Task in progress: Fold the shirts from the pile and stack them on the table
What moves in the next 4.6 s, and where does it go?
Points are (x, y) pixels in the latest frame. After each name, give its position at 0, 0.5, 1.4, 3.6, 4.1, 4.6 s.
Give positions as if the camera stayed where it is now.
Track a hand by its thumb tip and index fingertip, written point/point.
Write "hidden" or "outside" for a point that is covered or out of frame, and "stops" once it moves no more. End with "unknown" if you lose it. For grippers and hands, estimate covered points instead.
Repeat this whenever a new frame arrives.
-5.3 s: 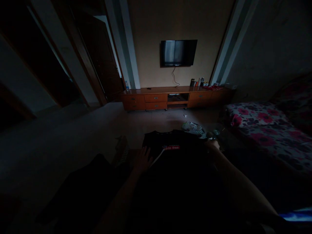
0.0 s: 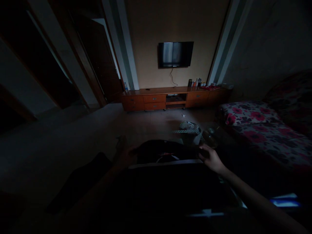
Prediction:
black T-shirt with red print and white trim: (171, 177) (172, 189) (175, 187) (238, 173) (251, 176) (261, 178)
black T-shirt with white chest logo: (85, 182) (85, 182) (85, 182) (85, 182) (85, 182) (91, 189)
left hand: (137, 154)/(138, 148) (133, 198)/(140, 193) (169, 192)/(168, 175) (137, 177)/(138, 174) (137, 177)/(138, 173) (122, 178)/(118, 172)
right hand: (199, 154)/(197, 153) (213, 196)/(205, 192) (203, 175)/(213, 171) (214, 146)/(213, 143) unknown

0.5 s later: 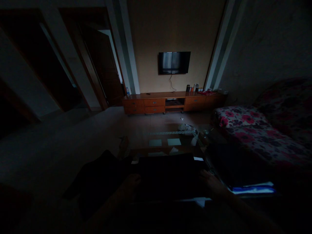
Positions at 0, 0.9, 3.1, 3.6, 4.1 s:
black T-shirt with red print and white trim: (170, 177) (173, 176) (215, 156) (229, 162) (240, 166)
left hand: (136, 186)/(142, 183) (167, 181)/(167, 167) (140, 170)/(141, 168) (140, 170)/(140, 166) (127, 170)/(124, 165)
right hand: (204, 184)/(198, 182) (197, 168)/(206, 165) (202, 140)/(202, 138) unknown

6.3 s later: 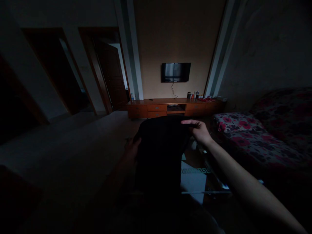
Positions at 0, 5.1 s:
right hand: (187, 130)/(181, 124) (184, 146)/(187, 142)

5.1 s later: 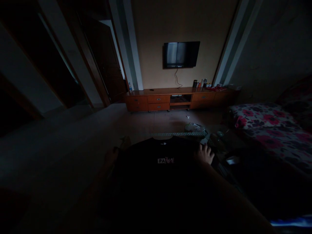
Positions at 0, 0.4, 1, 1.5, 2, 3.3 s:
black T-shirt with white chest logo: (165, 183) (168, 185) (171, 183) (169, 179) (168, 180) (162, 177)
left hand: (120, 148)/(120, 148) (142, 155)/(143, 153) (146, 161)/(145, 151) (145, 154)/(140, 145) (145, 153)/(141, 144) (142, 147)/(142, 143)
right hand: (196, 151)/(200, 145) (203, 153)/(209, 149) (206, 148)/(209, 150) unknown

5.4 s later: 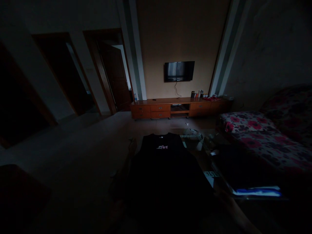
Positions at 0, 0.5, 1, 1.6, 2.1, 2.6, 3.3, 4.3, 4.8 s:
black T-shirt with white chest logo: (167, 175) (167, 178) (166, 178) (167, 180) (166, 171) (166, 171) (166, 170) stops
right hand: (216, 196)/(214, 196) (224, 191)/(213, 184) (225, 194)/(218, 190) (236, 197)/(234, 193) (198, 161)/(199, 162) (200, 161)/(200, 160) (184, 173)/(181, 164) (191, 159)/(192, 156) (184, 143)/(183, 140)

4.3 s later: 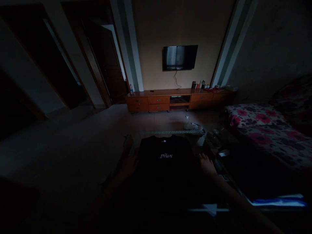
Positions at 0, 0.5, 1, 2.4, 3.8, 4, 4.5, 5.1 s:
black T-shirt with white chest logo: (166, 174) (166, 169) (166, 174) (166, 182) (165, 184) (150, 180) (148, 180) (157, 187)
left hand: (138, 161)/(138, 159) (144, 141)/(145, 136) (133, 155)/(136, 152) (164, 174)/(162, 160) (157, 170)/(163, 168) (142, 164)/(143, 162) (134, 167)/(132, 159) (142, 173)/(139, 161)
right hand: (196, 161)/(196, 156) (186, 141)/(184, 136) (199, 155)/(196, 152) (165, 171)/(165, 160) (193, 167)/(194, 166) (149, 158)/(152, 161) (167, 175)/(170, 171) (172, 172)/(176, 161)

